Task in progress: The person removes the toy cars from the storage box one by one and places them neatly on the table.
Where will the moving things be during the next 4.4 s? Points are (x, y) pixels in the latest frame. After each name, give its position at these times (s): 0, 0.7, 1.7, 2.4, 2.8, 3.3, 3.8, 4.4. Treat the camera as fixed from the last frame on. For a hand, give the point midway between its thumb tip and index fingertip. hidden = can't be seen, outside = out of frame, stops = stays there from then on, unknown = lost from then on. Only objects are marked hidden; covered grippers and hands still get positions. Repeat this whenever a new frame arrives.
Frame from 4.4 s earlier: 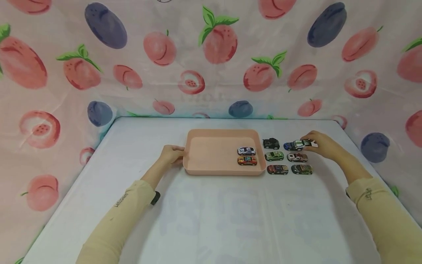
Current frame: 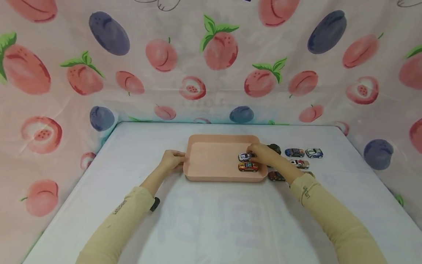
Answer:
white and blue toy car: (247, 157) (247, 154) (269, 156) (299, 161) (314, 161) (321, 160) stops
right hand: (248, 156) (249, 154) (270, 157) (301, 160) (314, 160) (324, 161) stops

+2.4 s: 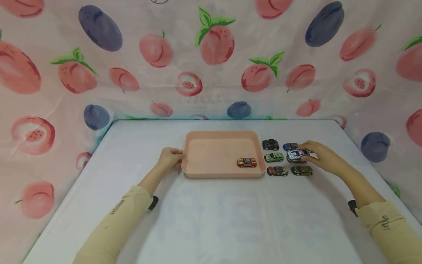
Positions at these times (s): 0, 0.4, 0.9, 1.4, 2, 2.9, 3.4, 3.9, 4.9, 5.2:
white and blue toy car: (297, 155) (312, 155) (319, 155) stops
right hand: (300, 154) (312, 154) (322, 155) (321, 156) (322, 155) (292, 143) (274, 140) (257, 145) (248, 161) (247, 162)

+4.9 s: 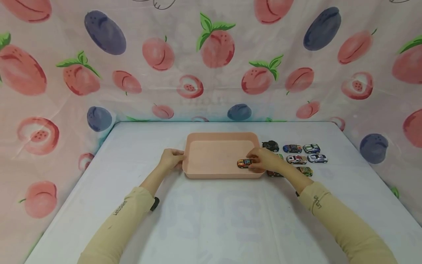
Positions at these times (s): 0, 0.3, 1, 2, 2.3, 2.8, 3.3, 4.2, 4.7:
orange and red toy car: (247, 163) (247, 163) (246, 162) (245, 162) (248, 161) (257, 160) (275, 159) (297, 160) (313, 164)
right hand: (248, 162) (248, 163) (247, 162) (247, 162) (250, 161) (260, 160) (277, 160) (299, 162) (314, 164)

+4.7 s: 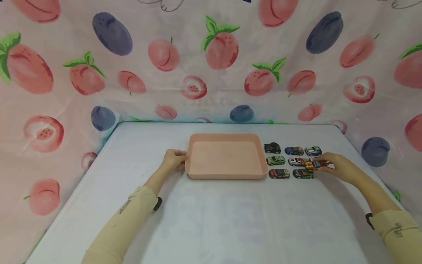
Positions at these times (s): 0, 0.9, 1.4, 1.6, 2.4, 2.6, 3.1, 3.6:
orange and red toy car: (315, 165) (324, 169) (324, 171) (324, 170) (324, 171) (324, 171) (323, 172) hidden
right hand: (317, 165) (327, 169) (326, 171) (326, 171) (327, 172) (326, 171) (316, 164) (289, 155)

